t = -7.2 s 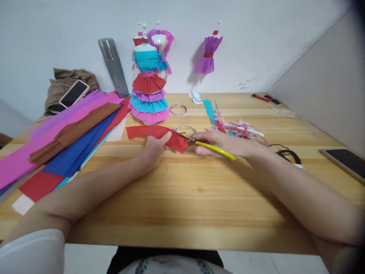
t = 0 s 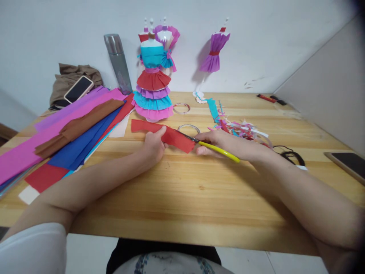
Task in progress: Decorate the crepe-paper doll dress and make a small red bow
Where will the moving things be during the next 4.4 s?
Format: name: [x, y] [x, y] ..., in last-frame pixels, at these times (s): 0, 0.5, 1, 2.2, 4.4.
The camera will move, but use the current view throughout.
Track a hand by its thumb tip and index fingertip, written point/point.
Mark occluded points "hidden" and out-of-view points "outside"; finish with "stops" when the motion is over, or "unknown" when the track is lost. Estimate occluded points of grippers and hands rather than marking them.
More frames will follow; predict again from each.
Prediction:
red crepe-paper strip: [164, 133] [164, 135] [169, 140] [172, 137] [174, 140]
scissors with red and yellow handles: [205, 143] [204, 144] [203, 146] [217, 144] [204, 145]
left hand: [169, 124]/[161, 127] [171, 125]/[165, 128] [176, 130]/[172, 131] [177, 128]/[171, 130] [177, 131]/[174, 133]

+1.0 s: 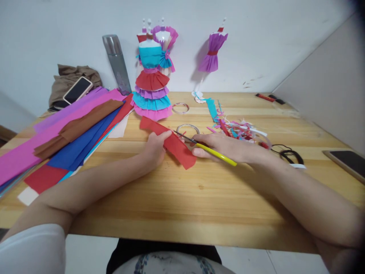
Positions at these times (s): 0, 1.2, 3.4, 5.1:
red crepe-paper strip: [168, 140] [172, 137] [173, 140] [175, 143]
scissors with red and yellow handles: [202, 145] [215, 143] [203, 145] [203, 146]
right hand: [186, 151]/[190, 151] [205, 151]/[214, 157] [189, 151]/[202, 156] [188, 155]/[196, 156]

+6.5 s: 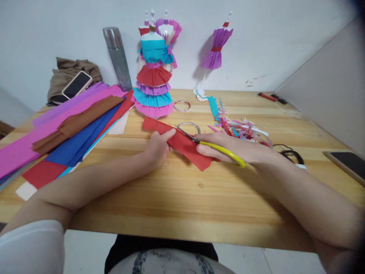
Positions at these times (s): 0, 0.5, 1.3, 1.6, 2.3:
left hand: [180, 128]/[175, 130] [180, 128]/[176, 130] [179, 129]/[175, 131] [183, 131]/[178, 132] [188, 136]/[185, 134]
right hand: [190, 151]/[193, 155] [187, 150]/[197, 155] [188, 153]/[204, 155] [189, 151]/[202, 155] [184, 151]/[193, 152]

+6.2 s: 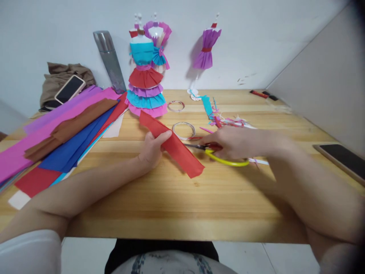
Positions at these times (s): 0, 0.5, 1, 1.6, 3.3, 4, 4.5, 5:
red crepe-paper strip: [172, 143] [171, 142] [170, 142] [171, 142] [179, 152] [175, 148] [169, 144] [171, 145]
scissors with red and yellow handles: [212, 150] [200, 161] stops
left hand: [177, 131]/[167, 135] [180, 134]/[171, 136] [181, 135]/[178, 136] [181, 134]/[178, 135] [189, 150]/[186, 149] [181, 122]/[174, 128] [177, 115]/[171, 122] [178, 117]/[174, 120]

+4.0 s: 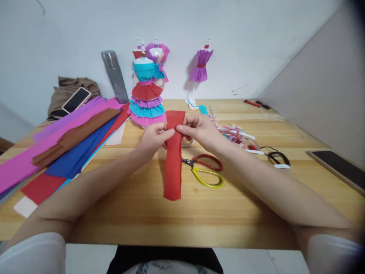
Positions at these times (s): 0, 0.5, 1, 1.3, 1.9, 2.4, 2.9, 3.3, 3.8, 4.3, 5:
red crepe-paper strip: [174, 155] [169, 151] [171, 152] [167, 151] [164, 155] [163, 151] [165, 146] [170, 137] [166, 137] [164, 136] [167, 135]
left hand: [179, 131]/[174, 136] [176, 124]/[170, 131] [176, 126]/[173, 129] [170, 115]/[173, 127] [173, 127]/[166, 132] [177, 129]/[169, 136] [179, 127]/[175, 138] [179, 139]/[176, 141] [172, 126]/[171, 129] [166, 123]/[166, 116] [176, 129]/[178, 130]
right hand: [168, 128]/[180, 132] [167, 128]/[175, 125] [172, 126]/[177, 125] [176, 124]/[176, 126] [166, 130]/[174, 131] [167, 123]/[179, 134] [175, 116]/[184, 128] [181, 113]/[188, 121] [174, 127]/[179, 130] [168, 140]/[170, 122] [175, 130]/[174, 109]

